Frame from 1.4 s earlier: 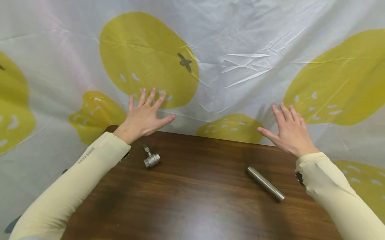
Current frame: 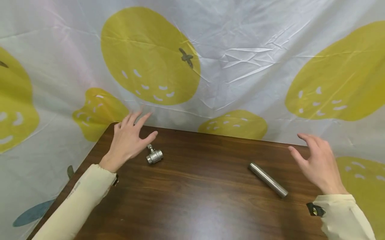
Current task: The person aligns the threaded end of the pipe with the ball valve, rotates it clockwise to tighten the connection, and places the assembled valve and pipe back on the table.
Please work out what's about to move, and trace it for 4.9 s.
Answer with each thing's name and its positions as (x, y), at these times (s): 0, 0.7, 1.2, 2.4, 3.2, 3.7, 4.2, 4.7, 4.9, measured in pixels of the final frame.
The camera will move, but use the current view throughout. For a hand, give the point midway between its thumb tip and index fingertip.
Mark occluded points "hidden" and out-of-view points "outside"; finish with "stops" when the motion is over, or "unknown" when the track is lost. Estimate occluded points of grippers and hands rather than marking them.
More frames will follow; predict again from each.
steel ball valve with lever handle: (155, 156) (155, 156) (155, 155) (155, 155) (154, 156) (154, 152) (158, 148) (164, 144) (168, 143)
threaded steel pipe: (268, 179) (268, 179) (269, 179) (269, 179) (269, 172) (273, 168) (268, 157) (260, 150) (257, 146)
left hand: (158, 123) (152, 148) (157, 153) (159, 154) (160, 155) (160, 152) (163, 150) (168, 148) (171, 148)
right hand: (290, 140) (284, 175) (276, 184) (277, 185) (279, 176) (283, 174) (281, 166) (275, 159) (273, 156)

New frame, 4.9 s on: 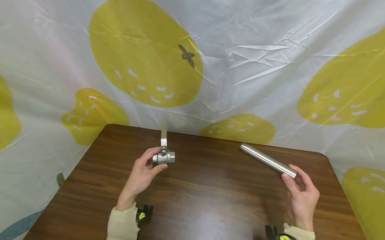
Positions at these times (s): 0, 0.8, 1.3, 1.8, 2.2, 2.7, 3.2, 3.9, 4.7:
steel ball valve with lever handle: (164, 157) (177, 155) (182, 155) (186, 156) stops
threaded steel pipe: (268, 160) (255, 156) (242, 165) (236, 167) (233, 167) (231, 168) stops
left hand: (169, 156) (181, 154) (186, 154) (188, 156) (189, 156) stops
right hand: (283, 167) (272, 163) (262, 166) (255, 168) (253, 169) (251, 169) (250, 169) (248, 168) (247, 167)

